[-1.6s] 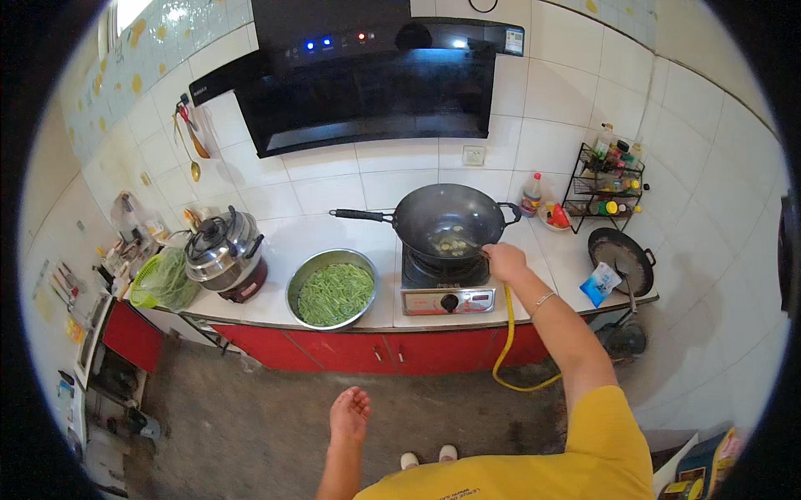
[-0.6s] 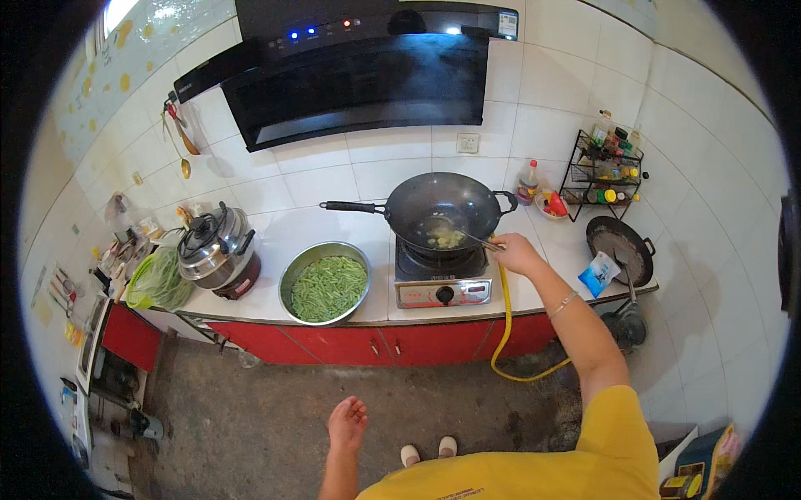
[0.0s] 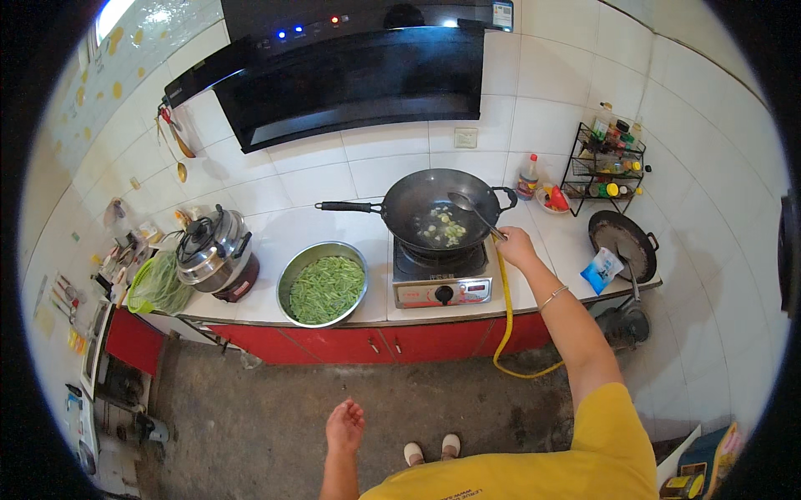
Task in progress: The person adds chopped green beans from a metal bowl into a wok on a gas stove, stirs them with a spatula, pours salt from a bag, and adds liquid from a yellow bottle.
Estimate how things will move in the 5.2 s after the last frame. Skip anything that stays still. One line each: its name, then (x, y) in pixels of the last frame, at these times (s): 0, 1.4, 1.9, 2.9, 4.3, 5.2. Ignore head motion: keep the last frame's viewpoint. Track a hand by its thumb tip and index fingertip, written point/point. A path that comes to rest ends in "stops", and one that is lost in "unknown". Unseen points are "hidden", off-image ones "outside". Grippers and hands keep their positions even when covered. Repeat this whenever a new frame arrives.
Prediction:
metal spatula with wooden handle: (483, 220) (489, 227) (498, 238) stops
chopped green beans: (325, 289) (325, 289) (339, 301) (337, 304) (316, 278) (431, 225)
left hand: (343, 404)/(349, 402) (304, 293)/(296, 289) (318, 286)/(312, 290) (326, 282)/(332, 293) (306, 264)/(310, 262) (338, 171)/(358, 174)
right hand: (499, 242)/(496, 235) (526, 247)/(523, 241) (366, 290)/(382, 294) (352, 288)/(362, 303) (321, 264)/(326, 270) (457, 201)/(456, 199)

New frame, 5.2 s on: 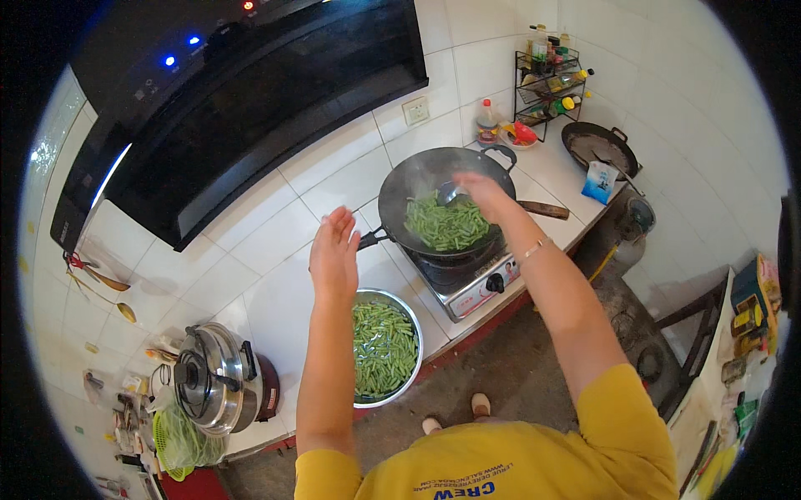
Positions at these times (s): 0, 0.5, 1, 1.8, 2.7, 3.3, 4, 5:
metal spatula with wooden handle: (516, 204) (502, 203) (496, 230) (488, 230) (485, 221) (498, 189) (487, 221) (504, 210)
left hand: (322, 220)/(342, 210) (332, 320)/(342, 318) (380, 297)/(384, 294) (349, 273)/(336, 254) (350, 281)/(340, 260) (350, 284)/(340, 263) (348, 277)/(335, 256) (466, 327)/(459, 317)
right hand: (459, 183)/(453, 182) (535, 219)/(521, 206) (533, 248)/(525, 241) (529, 244)/(517, 231) (527, 227)/(512, 215) (523, 213)/(516, 202) (513, 240)/(506, 227) (512, 288)/(517, 286)

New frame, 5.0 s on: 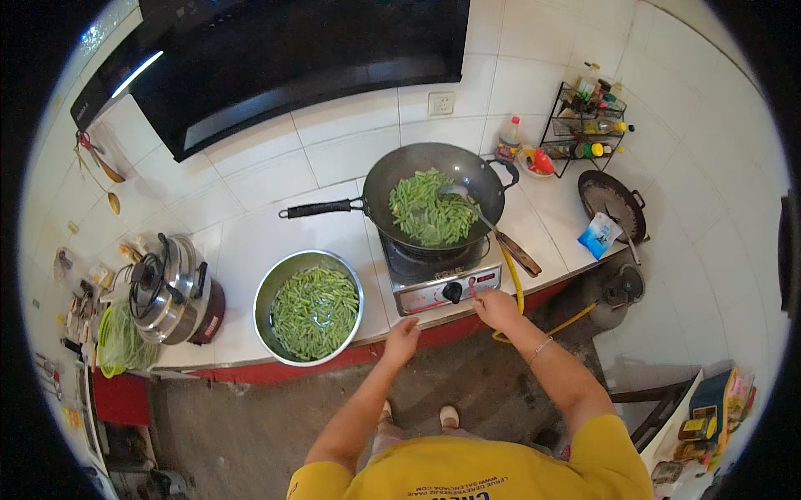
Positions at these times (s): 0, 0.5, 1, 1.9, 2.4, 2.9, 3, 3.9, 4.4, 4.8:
chopped green beans: (432, 207) (432, 207) (432, 207) (432, 207) (432, 207) (432, 207) (432, 207) (328, 316) (323, 307) (318, 317)
left hand: (413, 325)/(410, 313) (430, 310)/(430, 309) (433, 311)/(431, 313) (416, 324)/(421, 324) (404, 319)/(409, 316) (390, 317)/(396, 314) (376, 318)/(382, 313) (317, 304)/(313, 305) (300, 283)/(298, 290) (298, 319)/(294, 299)
right hand: (471, 305)/(477, 304) (449, 298)/(462, 298) (451, 303)/(451, 299) (453, 283)/(452, 296) (456, 286)/(458, 296) (450, 302)/(456, 314) (432, 311)/(437, 323) (326, 302)/(335, 299) (331, 271)/(344, 279) (337, 296)/(345, 283)

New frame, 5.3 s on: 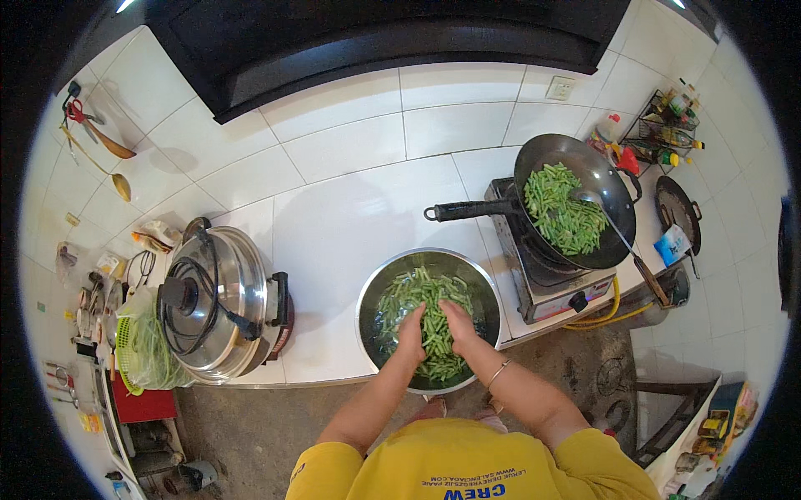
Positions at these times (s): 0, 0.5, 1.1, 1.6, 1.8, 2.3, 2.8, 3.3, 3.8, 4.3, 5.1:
chopped green beans: (434, 325) (434, 325) (415, 329) (428, 261) (525, 188) (564, 212) (564, 212) (564, 212) (431, 344) (437, 327) (429, 326)
left hand: (421, 302)/(428, 307) (426, 300)/(418, 295) (407, 311)/(404, 306) (436, 238)/(435, 233) (543, 161)/(534, 162) (559, 162)/(556, 165) (420, 273)/(417, 265) (410, 299)/(408, 292) (431, 344)/(419, 325) (421, 306)/(431, 304) (412, 311)/(422, 314)
right hand: (441, 300)/(445, 302) (439, 297)/(442, 289) (420, 308)/(422, 302) (452, 238)/(443, 235) (559, 174)/(546, 168) (613, 188)/(607, 177) (452, 303)/(447, 294) (423, 289)/(424, 284) (443, 318)/(451, 318) (441, 304)/(437, 301) (429, 306)/(422, 305)

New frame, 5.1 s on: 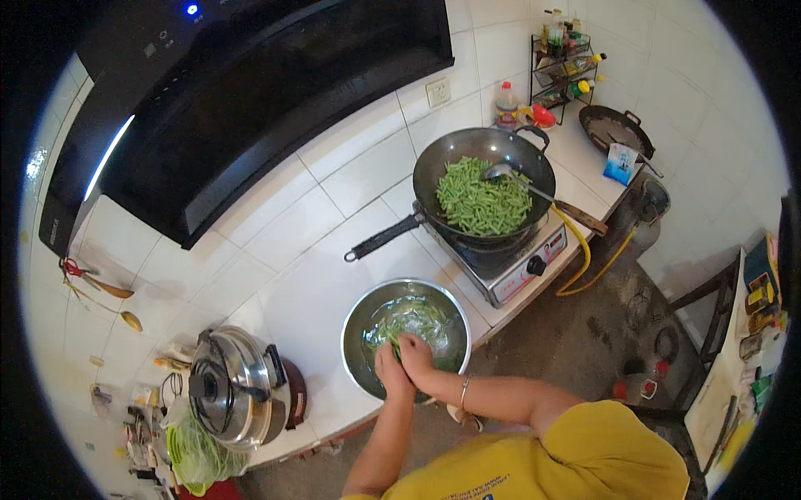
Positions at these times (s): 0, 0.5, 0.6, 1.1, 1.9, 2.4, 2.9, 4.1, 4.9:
chopped green beans: (397, 349) (452, 179) (465, 181) (465, 201) (465, 201) (416, 370) (424, 364) (473, 200) (473, 200)
left hand: (382, 342)/(392, 341) (441, 171)/(443, 162) (443, 163)/(447, 160) (367, 182)/(398, 177) (389, 329)/(390, 324) (415, 355)/(418, 354) (411, 348)/(421, 345) (407, 182)/(428, 175) (380, 342)/(377, 330)
right hand: (398, 332)/(396, 334) (462, 168)/(452, 163) (475, 162)/(469, 161) (481, 156)/(474, 154) (395, 322)/(395, 320) (427, 351)/(435, 346) (419, 345)/(415, 349) (506, 172)/(497, 166) (389, 330)/(380, 317)

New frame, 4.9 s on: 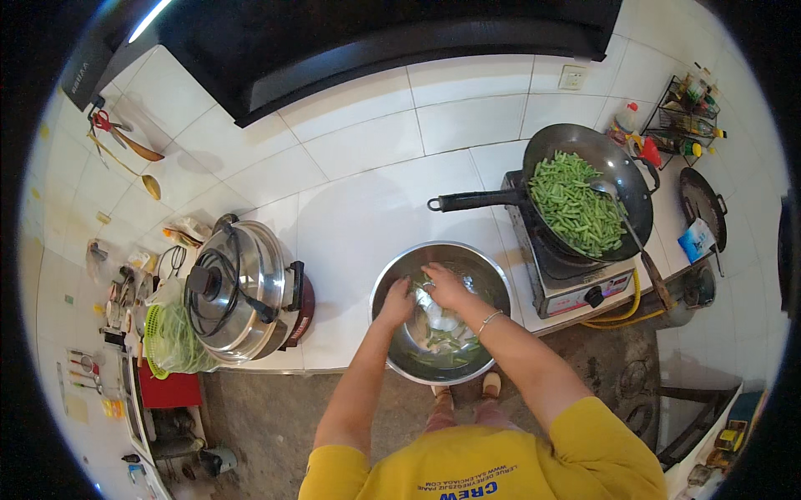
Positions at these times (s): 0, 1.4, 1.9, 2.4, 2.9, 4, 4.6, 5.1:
chopped green beans: (576, 203) (576, 203) (572, 192) (573, 202) (573, 202) (445, 338) (462, 317) (506, 249)
left hand: (413, 295)/(414, 280) (434, 311)/(443, 310) (588, 202)/(585, 187) (430, 241)/(434, 234) (417, 302)/(418, 285) (426, 322)/(450, 317) (426, 307)/(451, 300) (417, 325)/(414, 314)
right hand: (427, 287)/(424, 269) (428, 311)/(429, 308) (600, 215)/(598, 188) (566, 248)/(548, 245) (461, 306)/(455, 292) (443, 315)/(430, 329) (460, 297)/(451, 301) (520, 233)/(511, 244)

